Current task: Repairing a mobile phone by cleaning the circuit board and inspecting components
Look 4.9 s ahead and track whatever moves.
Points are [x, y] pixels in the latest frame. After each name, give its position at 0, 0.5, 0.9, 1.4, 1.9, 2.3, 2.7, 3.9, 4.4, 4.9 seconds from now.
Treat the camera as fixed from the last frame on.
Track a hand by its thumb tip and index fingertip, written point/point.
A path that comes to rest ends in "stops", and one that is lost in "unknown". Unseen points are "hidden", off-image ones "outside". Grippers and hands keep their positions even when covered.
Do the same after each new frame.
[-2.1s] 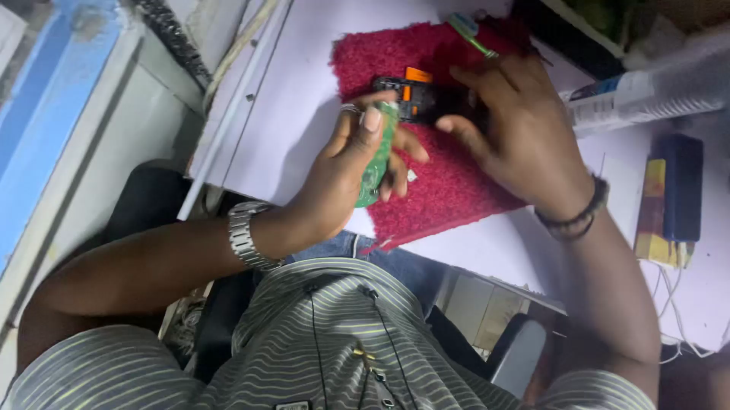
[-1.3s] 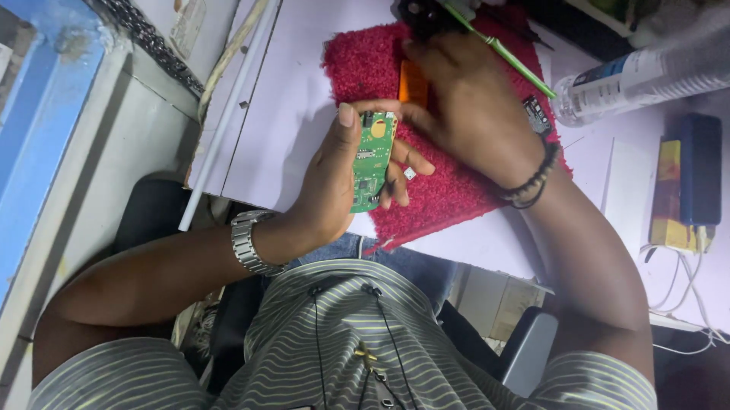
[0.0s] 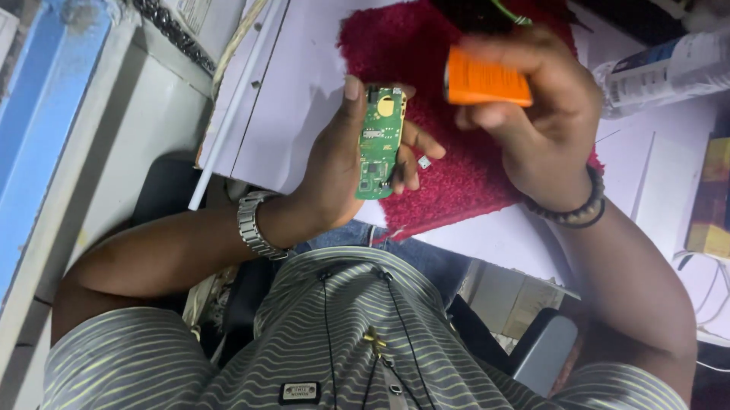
green phone circuit board with screen and keypad: [380, 142] [381, 143] [384, 145] [381, 141] [377, 142] [377, 144] [377, 144] [389, 186] [505, 280] [485, 298]
orange phone battery: [488, 80] [422, 133] [456, 85] [382, 164] [380, 150] [381, 153] [379, 155] [400, 187] [497, 248] [501, 278]
left hand: [350, 84]/[418, 99] [357, 87]/[434, 142] [356, 87]/[426, 103] [359, 85]/[395, 68] [352, 79]/[398, 105] [352, 82]/[398, 109] [353, 83]/[403, 96] [384, 123]/[457, 155] [488, 323]/[459, 225] [463, 341]/[509, 271]
right hand: [485, 112]/[473, 51] [419, 135]/[418, 131] [473, 61]/[460, 81] [393, 147]/[389, 144] [377, 134]/[398, 130] [370, 155]/[393, 128] [367, 167]/[383, 125] [406, 233]/[411, 163] [577, 324]/[483, 245] [536, 318]/[460, 253]

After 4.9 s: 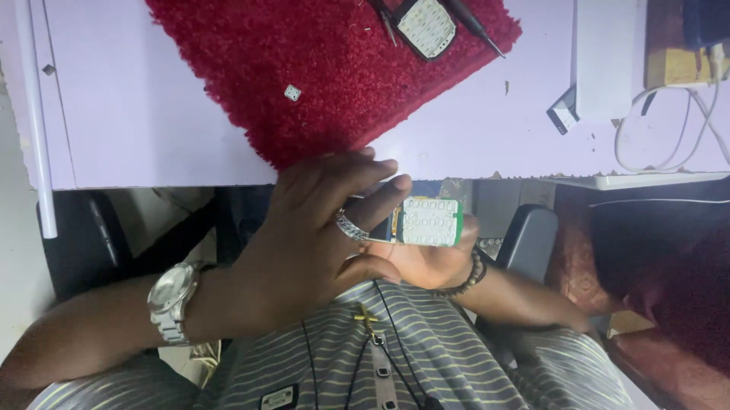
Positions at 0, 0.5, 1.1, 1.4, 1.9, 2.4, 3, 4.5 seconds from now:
green phone circuit board with screen and keypad: [405, 221] [398, 244] [374, 251] [366, 253] [361, 231] [370, 205] [374, 204] [378, 243]
orange phone battery: [400, 195] [413, 229] [382, 232] [377, 238] [378, 226] [377, 215] [379, 211] hidden
left hand: [396, 274]/[405, 185] [384, 228]/[399, 208] [365, 257]/[388, 208] [365, 259]/[386, 210] [380, 249]/[398, 195] [376, 261]/[385, 203] [372, 257]/[381, 200] [378, 266]/[389, 207]
right hand: [469, 223]/[376, 180] [443, 268]/[372, 210] [404, 261]/[380, 207] [384, 267]/[379, 214] [393, 258]/[384, 220] [390, 222]/[381, 208] [387, 212]/[373, 215] [420, 263]/[366, 214]

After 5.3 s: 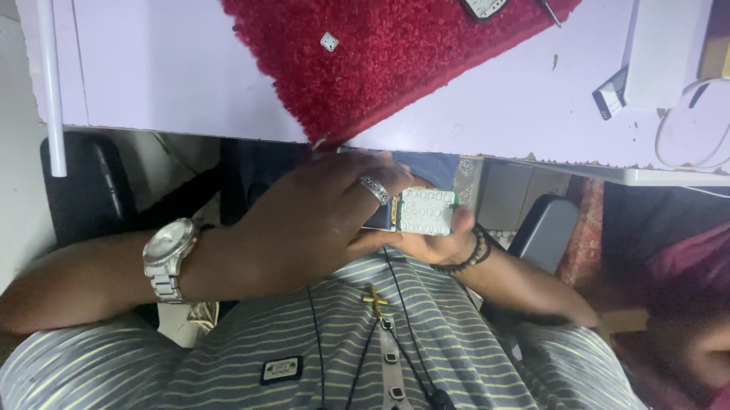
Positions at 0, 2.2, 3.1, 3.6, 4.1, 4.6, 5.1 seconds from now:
green phone circuit board with screen and keypad: [405, 211] [427, 216] [426, 209] [417, 209] stops
left hand: [395, 245]/[415, 184] outside/[414, 13] [392, 199]/[426, 194] [394, 204]/[418, 183] [405, 205]/[421, 192] [389, 198]/[418, 184] [402, 179]/[425, 187]
right hand: [469, 214]/[391, 172] [514, 227]/[392, 194] [498, 217]/[416, 191] [487, 216]/[419, 183] [488, 217]/[420, 186] [486, 215]/[416, 183] [485, 216]/[410, 184]

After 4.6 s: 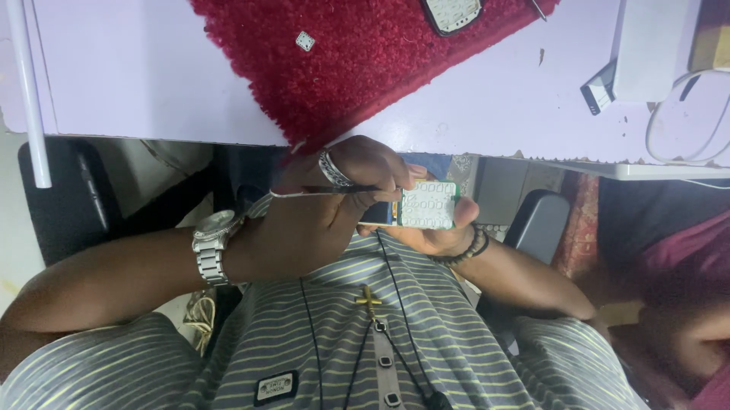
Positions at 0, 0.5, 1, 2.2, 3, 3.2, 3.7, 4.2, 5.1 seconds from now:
left hand: [373, 195]/[402, 180] [381, 176]/[406, 184] [380, 174]/[393, 183] [378, 176]/[404, 183] [369, 197]/[399, 178] [373, 184]/[403, 180] [372, 185]/[401, 175] [375, 184]/[401, 181] [374, 199]/[399, 183]
right hand: [475, 209]/[403, 178] [472, 210]/[396, 180] [474, 209]/[397, 177] [471, 208]/[393, 174] stops

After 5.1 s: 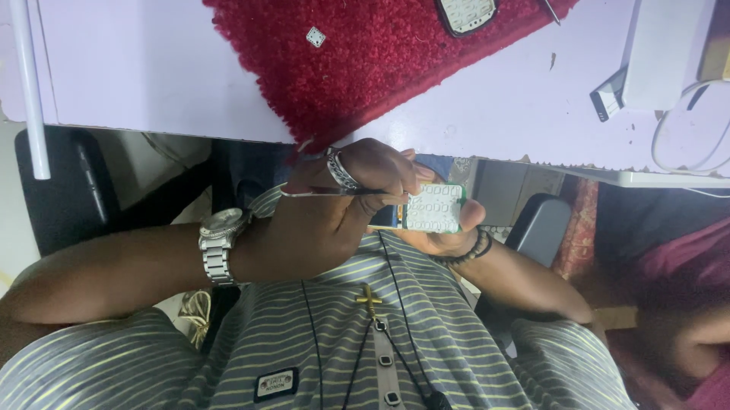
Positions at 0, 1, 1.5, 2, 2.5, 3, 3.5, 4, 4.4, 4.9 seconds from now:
metal tweezers: [348, 192] [339, 171] stops
left hand: [384, 198]/[409, 183] [381, 170]/[404, 172] [379, 174]/[414, 168] [379, 178]/[397, 182] [380, 176]/[400, 178] [379, 177]/[398, 179] [386, 172]/[404, 177] [391, 174]/[408, 177] [394, 173]/[406, 179] [397, 176]/[406, 185]

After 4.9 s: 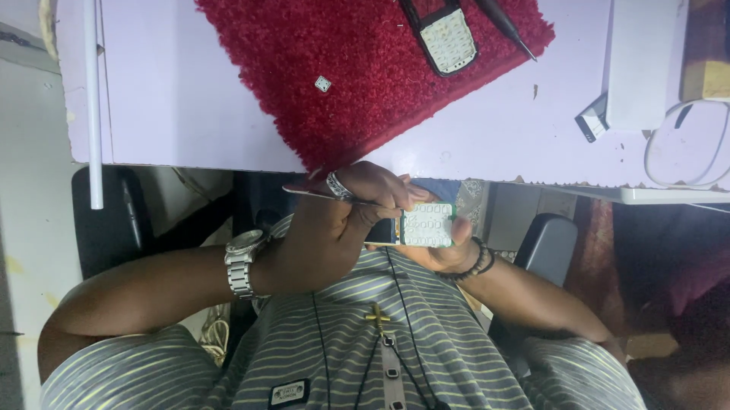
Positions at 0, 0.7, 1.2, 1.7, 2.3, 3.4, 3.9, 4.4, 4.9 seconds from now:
right hand: [469, 225]/[396, 189] [464, 225]/[388, 195] [463, 228]/[384, 199] [461, 228]/[383, 199] [463, 230]/[384, 200] [464, 233]/[390, 208] [465, 233]/[388, 205] stops

